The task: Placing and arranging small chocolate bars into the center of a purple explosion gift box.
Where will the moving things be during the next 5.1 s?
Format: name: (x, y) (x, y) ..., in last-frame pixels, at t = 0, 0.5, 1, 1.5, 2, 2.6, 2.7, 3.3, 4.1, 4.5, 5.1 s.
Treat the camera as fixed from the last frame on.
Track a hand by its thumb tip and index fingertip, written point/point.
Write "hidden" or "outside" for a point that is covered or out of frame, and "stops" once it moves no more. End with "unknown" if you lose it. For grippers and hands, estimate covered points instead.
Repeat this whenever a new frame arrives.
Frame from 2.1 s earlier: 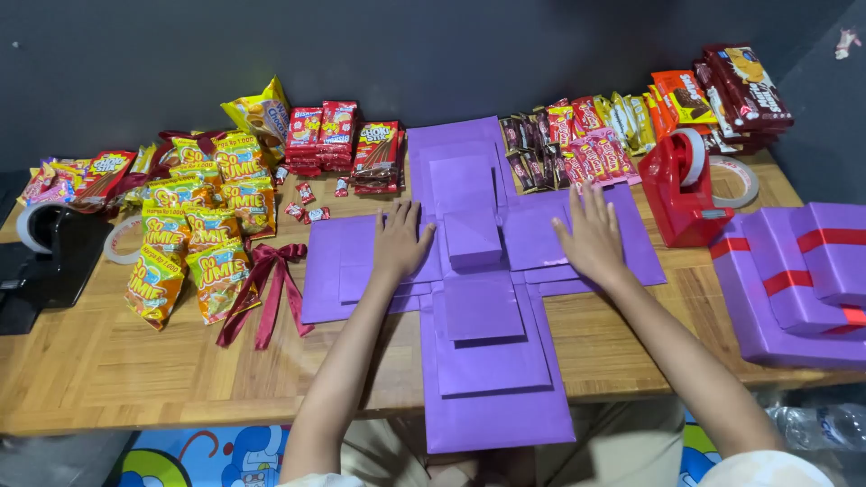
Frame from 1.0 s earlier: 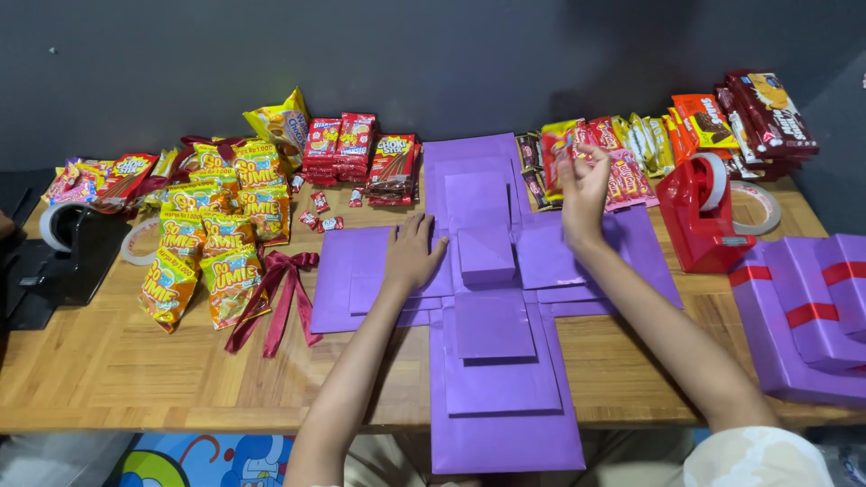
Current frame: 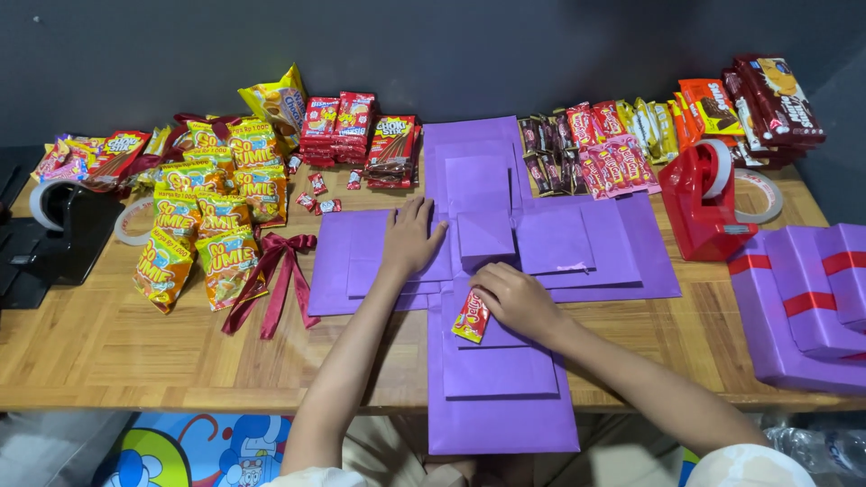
red and yellow candy bar: (608, 119) (608, 119) (608, 119) (608, 119) (609, 110) (626, 135) (628, 131) (594, 210) (518, 319) (516, 318) (508, 305)
left hand: (446, 223)/(430, 202) (446, 222)/(431, 202) (446, 222)/(431, 201) (448, 221)/(432, 201) (447, 221)/(432, 200) (447, 224)/(432, 203) (446, 223)/(429, 201) (447, 224)/(432, 203) (472, 301)/(467, 278) (475, 309)/(471, 285) (475, 322)/(475, 286)
right hand: (474, 290)/(474, 287) (460, 318)/(450, 281) (482, 280)/(475, 259) (606, 145)/(602, 135) (612, 137)/(606, 136) (631, 115)/(634, 117) (640, 104)/(639, 107) (621, 162)/(615, 164) (499, 286)/(494, 274) (507, 307)/(503, 298) (502, 326)/(503, 283)

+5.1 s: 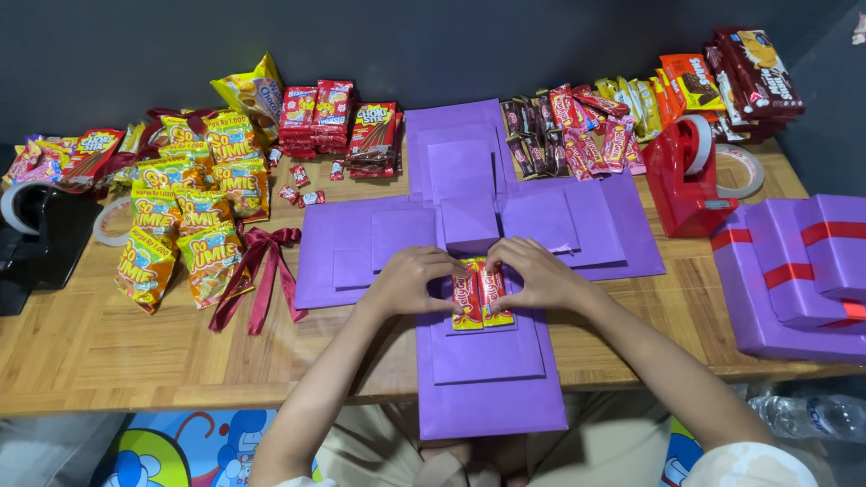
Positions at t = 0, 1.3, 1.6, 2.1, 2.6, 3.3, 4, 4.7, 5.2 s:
left hand: (463, 312)/(462, 277) (467, 309)/(465, 272) (467, 317)/(467, 269) (470, 304)/(468, 269) (428, 244)/(431, 242) stops
right hand: (490, 315)/(490, 272) (488, 302)/(484, 276) (484, 308)/(481, 279) (487, 305)/(485, 282) (720, 179)/(720, 180) (718, 188)/(721, 195) (715, 207)/(723, 219) (724, 215)/(723, 224) (722, 219)/(725, 224)

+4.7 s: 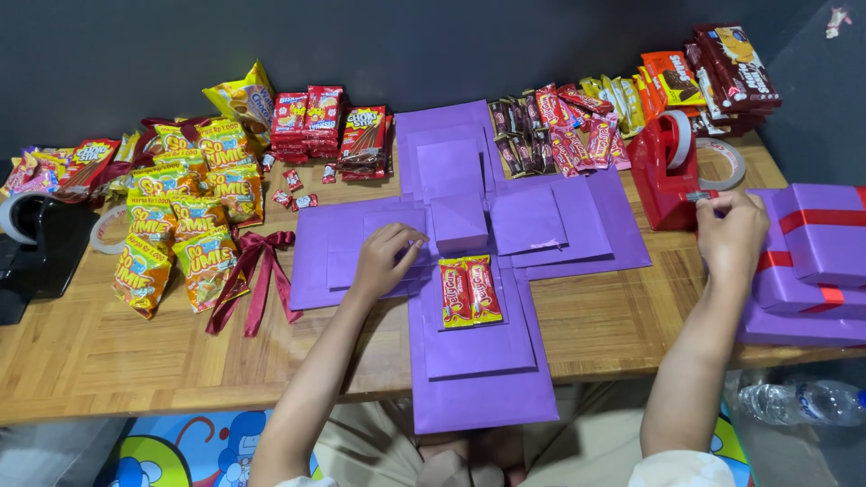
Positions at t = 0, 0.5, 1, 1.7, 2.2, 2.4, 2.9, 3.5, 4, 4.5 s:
left hand: (419, 243)/(424, 241) (421, 243)/(424, 242) (422, 244)/(425, 242) (446, 269)/(436, 241) (426, 250)/(422, 248) (447, 265)/(445, 243) (459, 284)/(461, 263) (448, 292)/(445, 271) (451, 300)/(447, 274) (453, 298)/(462, 262)
right hand: (706, 206)/(705, 215) (704, 210)/(707, 215) (702, 185)/(719, 169) (471, 266)/(459, 238) (490, 255)/(490, 219) (473, 264)/(480, 233) (466, 264)/(470, 259) (474, 268)/(473, 253) (479, 302)/(461, 241) (480, 304)/(461, 239)

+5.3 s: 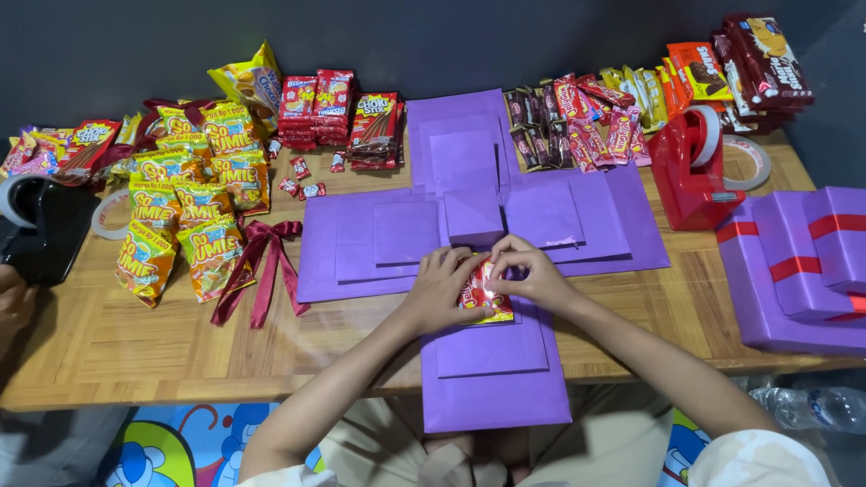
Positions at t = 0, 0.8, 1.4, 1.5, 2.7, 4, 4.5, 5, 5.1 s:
right hand: (487, 293)/(491, 285) (485, 287)/(486, 285) (491, 279)/(491, 281) (491, 280)/(491, 283) (477, 288)/(492, 289) (479, 288)/(495, 276) (489, 285)/(492, 277) (621, 213)/(622, 201) (711, 191)/(707, 183)

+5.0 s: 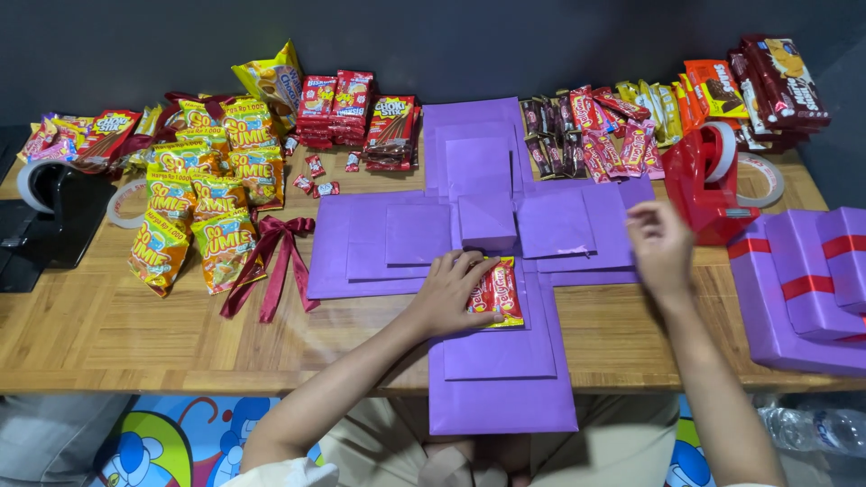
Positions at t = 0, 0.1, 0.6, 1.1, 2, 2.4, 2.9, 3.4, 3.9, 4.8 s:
left hand: (501, 319)/(496, 260) (498, 318)/(491, 259) (496, 317)/(490, 258) (497, 316)/(489, 259) (498, 316)/(490, 258) (500, 315)/(491, 256) (482, 291)/(490, 253) (478, 289)/(490, 251) (475, 286)/(484, 261) (509, 314)/(511, 266)
right hand: (630, 222)/(632, 210) (720, 204)/(716, 196) (731, 200)/(735, 206) (737, 202)/(740, 211) (738, 221)/(741, 233) (735, 229)/(731, 235) (514, 295)/(494, 256) (512, 293)/(493, 275) (518, 283)/(493, 264) (527, 261)/(523, 253)

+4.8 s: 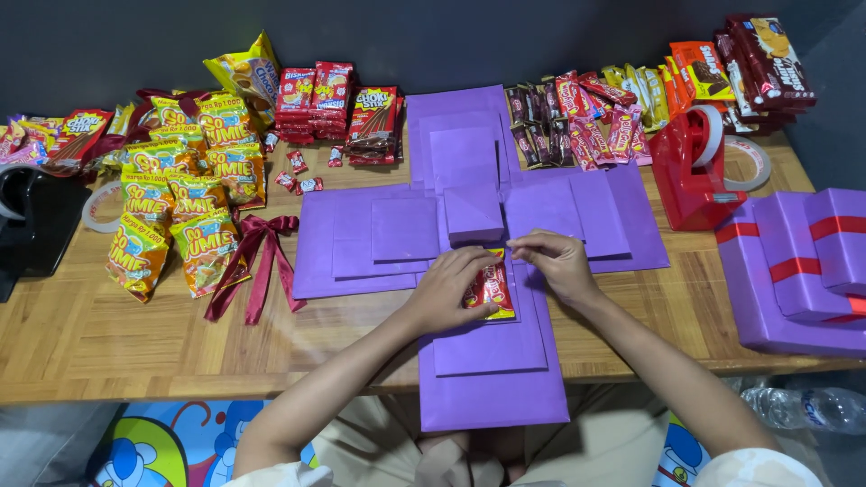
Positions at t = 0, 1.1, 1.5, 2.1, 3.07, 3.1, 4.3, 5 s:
right hand: (514, 254)/(509, 246) (502, 275)/(499, 248) (500, 276)/(499, 253) (501, 274)/(501, 258) (514, 282)/(514, 262) (514, 282)/(514, 262) (508, 280)/(517, 283) (509, 278)/(521, 270)

